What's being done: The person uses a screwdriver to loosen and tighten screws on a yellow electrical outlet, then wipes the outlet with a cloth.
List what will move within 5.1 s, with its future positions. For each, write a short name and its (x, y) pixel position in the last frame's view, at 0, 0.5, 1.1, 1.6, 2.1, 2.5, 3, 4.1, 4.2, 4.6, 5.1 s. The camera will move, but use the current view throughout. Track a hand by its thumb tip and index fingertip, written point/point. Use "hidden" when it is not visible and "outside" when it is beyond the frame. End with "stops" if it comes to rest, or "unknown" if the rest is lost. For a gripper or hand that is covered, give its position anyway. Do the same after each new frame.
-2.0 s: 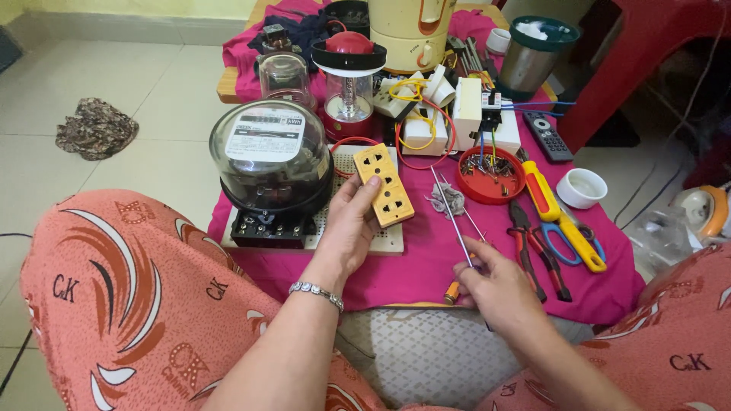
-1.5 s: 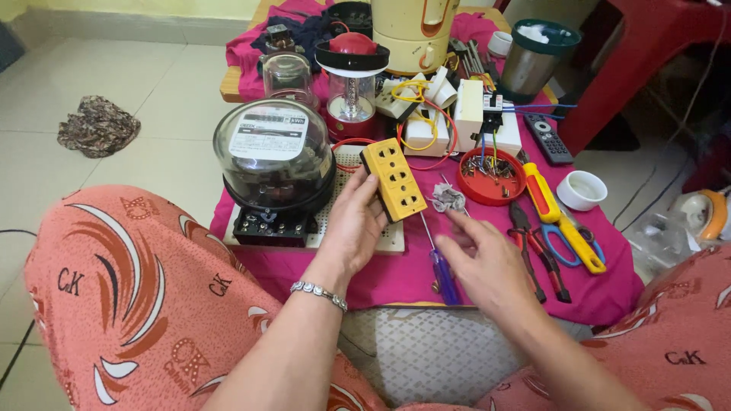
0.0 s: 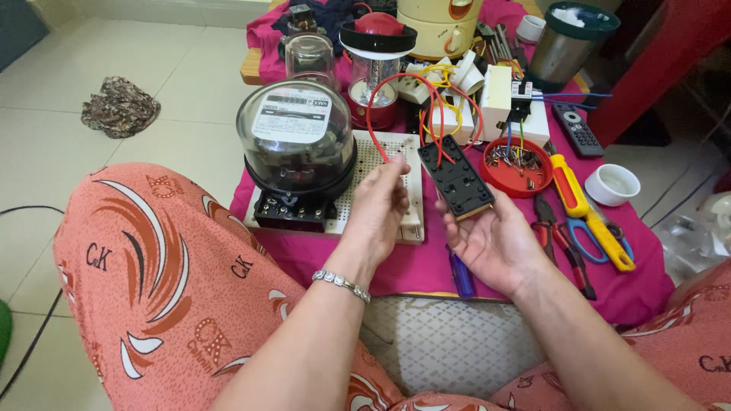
yellow electrical outlet with red cord: (455, 177) (452, 174) (448, 171) (445, 173) (445, 161) (428, 168) (425, 170) stops
left hand: (399, 155)/(403, 169) (443, 189)/(422, 158) (436, 188)/(417, 162) (431, 187)/(415, 165) (416, 164)/(415, 156) (431, 184)/(417, 169) (430, 182)/(418, 168) (425, 183)/(416, 168) stops
right hand: (487, 181)/(457, 190) (483, 184)/(456, 192) (481, 177)/(449, 188) (483, 175)/(447, 186) (451, 188)/(459, 162) (423, 223)/(448, 165) (424, 225)/(445, 166) (422, 226)/(442, 166) (425, 224)/(444, 167) stops

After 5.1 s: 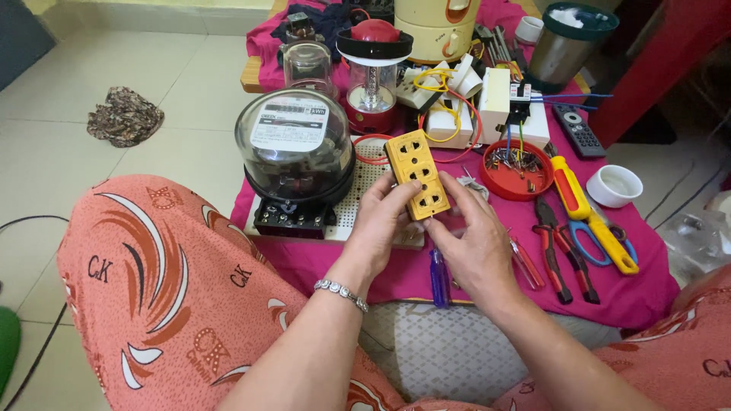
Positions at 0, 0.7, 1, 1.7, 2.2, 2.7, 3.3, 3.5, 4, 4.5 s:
yellow electrical outlet with red cord: (417, 176) (414, 178) (411, 178) (393, 167) (386, 165) (396, 185) (394, 194) (396, 194) (408, 199) (408, 201)
long screwdriver with purple handle: (435, 248) (435, 248) (435, 248) (440, 242) (469, 228) (456, 239) (470, 248) (464, 246) (476, 260) (470, 267)
left hand: (418, 186)/(412, 174) (415, 183)/(409, 173) (425, 193)/(406, 174) (409, 179)/(374, 150) (382, 172)/(373, 154) (400, 194)/(381, 159) (405, 210)/(382, 177) (408, 212)/(380, 171) (411, 228)/(394, 179) (413, 225)/(391, 190)
right hand: (427, 230)/(439, 175) (431, 227)/(434, 180) (431, 230)/(432, 182) (437, 255)/(440, 226) (472, 224)/(461, 206) (451, 241)/(447, 219) (475, 272)/(470, 235) (472, 280)/(469, 248) (497, 300)/(480, 262) (488, 301)/(475, 266)

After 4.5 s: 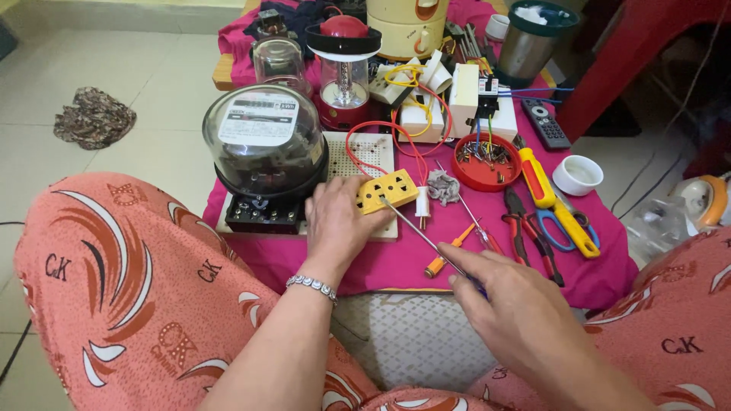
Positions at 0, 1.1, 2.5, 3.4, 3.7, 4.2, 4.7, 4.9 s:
long screwdriver with purple handle: (441, 253) (432, 261) (443, 262) (430, 258) (424, 255) (420, 247) stops
right hand: (457, 285)/(445, 252) (446, 285)/(430, 255) (462, 290)/(445, 256) (446, 284)/(433, 255) (441, 280)/(429, 251) (435, 268)/(423, 243) stops

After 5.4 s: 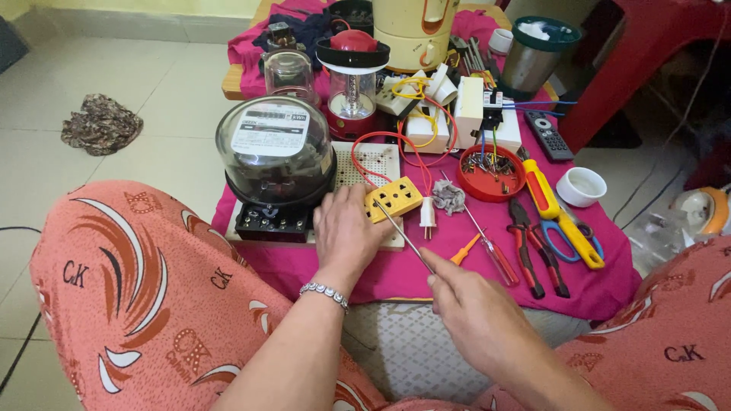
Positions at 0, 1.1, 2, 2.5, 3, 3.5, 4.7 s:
long screwdriver with purple handle: (426, 263) (414, 265) (429, 257) (459, 259) (455, 252) (455, 248) (451, 243)
left hand: (393, 223)/(368, 196) (396, 221)/(366, 195) (395, 224)/(375, 190) (394, 233)/(388, 190) (394, 233)/(388, 193) (392, 233)/(386, 191) (390, 232)/(379, 192)
right hand: (436, 284)/(425, 257) (423, 289)/(419, 258) (435, 275)/(431, 244) (477, 292)/(460, 260) (473, 287)/(457, 252) (476, 280)/(455, 250) (466, 269)/(450, 242)

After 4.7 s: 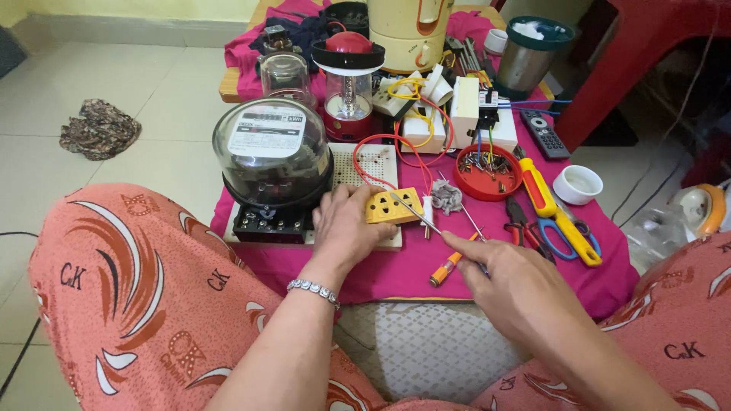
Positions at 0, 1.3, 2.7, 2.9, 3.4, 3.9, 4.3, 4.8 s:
long screwdriver with purple handle: (449, 241) (461, 258) (446, 258) (445, 257) (457, 266) (465, 262) (466, 257) (471, 253)
left hand: (390, 231)/(378, 192) (394, 227)/(384, 186) (395, 226)/(384, 187) (395, 225)/(384, 187) (392, 228)/(382, 187) (397, 217)/(383, 183) (398, 215)/(380, 185) (403, 219)/(385, 190)
right hand: (464, 267)/(448, 240) (483, 292)/(465, 263) (456, 275)/(443, 250) (456, 274)/(443, 249) (477, 296)/(459, 267) (481, 295)/(464, 262) (488, 289)/(469, 261) (497, 278)/(470, 254)

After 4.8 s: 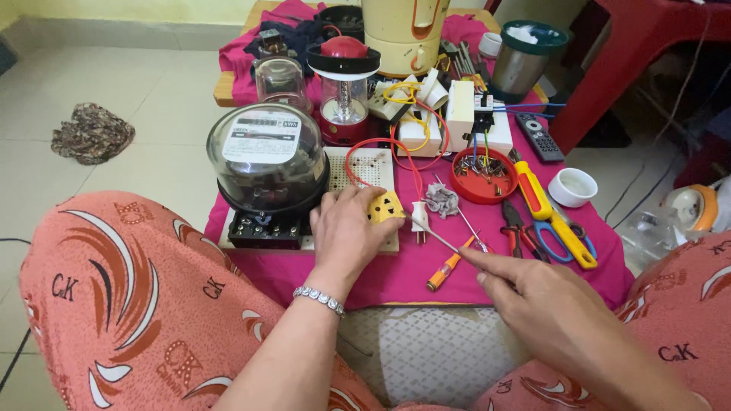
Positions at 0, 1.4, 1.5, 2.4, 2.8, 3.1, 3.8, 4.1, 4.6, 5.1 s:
long screwdriver with purple handle: (467, 257) (459, 255) (458, 255) (458, 247) (459, 249) (458, 247) (453, 242) stops
right hand: (494, 281)/(466, 258) (482, 279)/(454, 256) (484, 284)/(458, 259) (477, 264)/(450, 244) (480, 272)/(454, 248) (479, 269)/(449, 244) (472, 262)/(447, 239) stops

